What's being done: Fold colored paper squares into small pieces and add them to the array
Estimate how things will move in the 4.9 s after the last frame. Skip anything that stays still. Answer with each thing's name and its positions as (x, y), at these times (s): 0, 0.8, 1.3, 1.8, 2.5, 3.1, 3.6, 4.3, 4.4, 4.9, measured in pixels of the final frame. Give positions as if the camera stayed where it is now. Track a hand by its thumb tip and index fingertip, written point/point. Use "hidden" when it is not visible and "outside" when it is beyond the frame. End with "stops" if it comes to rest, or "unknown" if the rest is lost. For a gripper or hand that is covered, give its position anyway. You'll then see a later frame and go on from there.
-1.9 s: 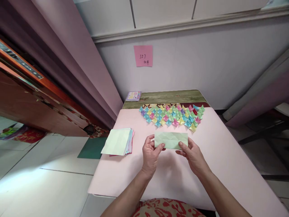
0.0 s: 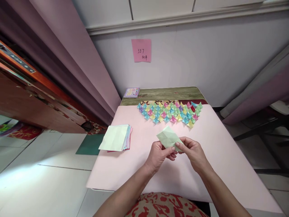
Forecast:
light green paper square (folded into a small piece): (169, 138) (173, 139) (178, 151) (172, 145) (174, 147) (174, 147) (173, 146) (170, 146) (170, 147) (167, 143)
left hand: (177, 147)/(177, 148) (170, 142)/(171, 144) (176, 152)/(173, 155) (170, 147)/(168, 148) (172, 149)/(173, 150) (172, 150)/(173, 150) (169, 146)/(169, 144) (166, 147)/(167, 148) (167, 148)/(167, 150) (170, 151)/(172, 153)
right hand: (177, 143)/(175, 142) (175, 143)/(176, 144) (174, 148)/(175, 148) (193, 136)/(189, 135) (173, 155)/(179, 148) (173, 153)/(179, 147) (173, 160)/(171, 151) (170, 159)/(165, 155) (170, 158)/(167, 159) (171, 149)/(170, 145)

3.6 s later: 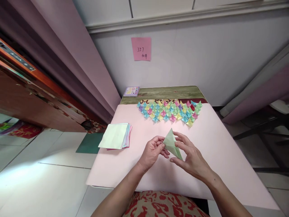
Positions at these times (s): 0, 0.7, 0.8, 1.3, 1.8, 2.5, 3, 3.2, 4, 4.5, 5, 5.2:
light green paper square (folded into a small piece): (172, 143) (168, 144) (169, 145) (166, 140) (168, 142) (170, 140) (169, 136) (168, 137) (169, 139) (172, 140) (172, 141) (173, 145)
left hand: (168, 144)/(168, 141) (165, 144)/(166, 145) (166, 146)/(166, 148) (169, 149)/(170, 151) (168, 143)/(169, 146) (172, 145)/(173, 145) (164, 140)/(169, 139) (168, 142)/(169, 140) (170, 145)/(167, 140) (168, 144)/(169, 135) (169, 144)/(170, 142) (171, 145)/(170, 145)
right hand: (172, 158)/(170, 148) (169, 156)/(164, 153) (169, 155)/(166, 156) (170, 147)/(169, 142) (170, 144)/(172, 147) (174, 141)/(173, 133) (171, 150)/(167, 149) (171, 150)/(167, 148) (176, 145)/(177, 136) (180, 143)/(175, 142) (177, 145)/(175, 142) (174, 146)/(173, 144)

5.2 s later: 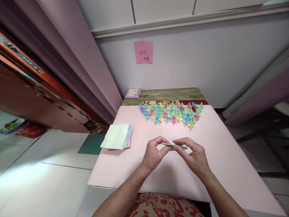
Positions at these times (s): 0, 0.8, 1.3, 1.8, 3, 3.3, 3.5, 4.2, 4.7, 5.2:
light green paper square (folded into a small piece): (174, 145) (170, 143) (173, 144) (171, 143) (171, 144) (171, 145) (170, 144) (168, 143) (171, 143) (171, 146)
left hand: (172, 146)/(171, 146) (174, 147)/(174, 146) (171, 146)/(174, 148) (166, 149)/(168, 145) (167, 150)/(170, 148) (175, 148)/(180, 158) (175, 149)/(174, 149) (173, 145)/(174, 146) (173, 147)/(174, 146) (171, 145)/(170, 148)
right hand: (175, 146)/(174, 144) (177, 145)/(176, 140) (176, 147)/(176, 147) (171, 148)/(172, 152) (171, 151)/(172, 139) (175, 145)/(175, 150) (174, 145)/(175, 150) (176, 148)/(170, 147) (173, 148)/(171, 140) (173, 147)/(172, 149)

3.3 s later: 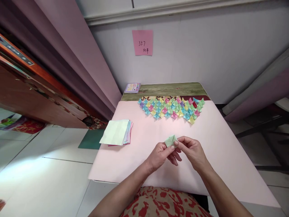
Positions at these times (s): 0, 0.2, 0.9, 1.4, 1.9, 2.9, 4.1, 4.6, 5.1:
left hand: (176, 145)/(181, 154) (176, 145)/(174, 145) (173, 141)/(175, 143) (174, 143)/(175, 143) (171, 141)/(171, 144) (172, 140)/(173, 137) (174, 142)/(172, 146) (175, 148)/(175, 153) (175, 149)/(179, 155)
right hand: (176, 142)/(176, 147) (174, 141)/(175, 146) (177, 144)/(171, 143) (174, 144)/(172, 136) (173, 144)/(172, 145) (172, 147)/(175, 142) (175, 142)/(176, 139) (173, 144)/(171, 142) (178, 152)/(174, 151)

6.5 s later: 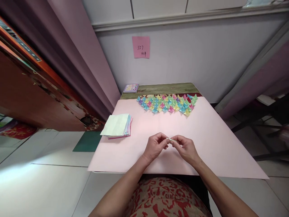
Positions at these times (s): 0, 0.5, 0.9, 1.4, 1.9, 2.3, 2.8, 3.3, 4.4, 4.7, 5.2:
light green paper square (folded into a small piece): (170, 140) (164, 134) (167, 131) (166, 130) (163, 127) (164, 129) (164, 130) (162, 130) (178, 115) (179, 112) (178, 112)
left hand: (170, 140)/(169, 141) (163, 132)/(162, 135) (150, 117)/(151, 120) (164, 129)/(168, 127) (158, 124)/(160, 124) (159, 126)/(162, 127) (163, 130)/(163, 129) (157, 128)/(161, 128) (157, 123)/(158, 122) stops
right hand: (170, 142)/(170, 143) (164, 133)/(167, 138) (176, 123)/(175, 123) (167, 131)/(168, 131) (170, 130)/(170, 131) (169, 132)/(167, 126) (167, 133)/(166, 133) (166, 133)/(164, 134) (182, 119)/(180, 119) (181, 115)/(180, 115) (180, 114)/(179, 115)

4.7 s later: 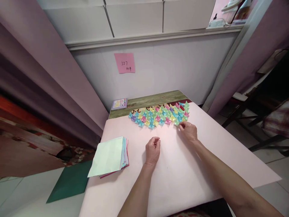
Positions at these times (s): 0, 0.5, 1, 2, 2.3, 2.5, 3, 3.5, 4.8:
light green paper square: (107, 157) (107, 157) (107, 157) (107, 154) (107, 153) (107, 154) (137, 141) (179, 146) (169, 135)
left hand: (160, 141)/(160, 141) (160, 141)/(161, 141) (159, 142)/(158, 139) (121, 156)/(115, 154) (119, 156)/(115, 155) (112, 158)/(115, 158) (145, 148)/(149, 144) (172, 155)/(177, 151) (168, 139)/(164, 134)
right hand: (181, 125)/(180, 126) (179, 125)/(179, 125) (174, 139)/(177, 144) (176, 139)/(178, 144) (176, 139)/(179, 144) (176, 140)/(178, 144) (175, 144)/(175, 132) (177, 147)/(175, 142) (180, 138)/(180, 134)

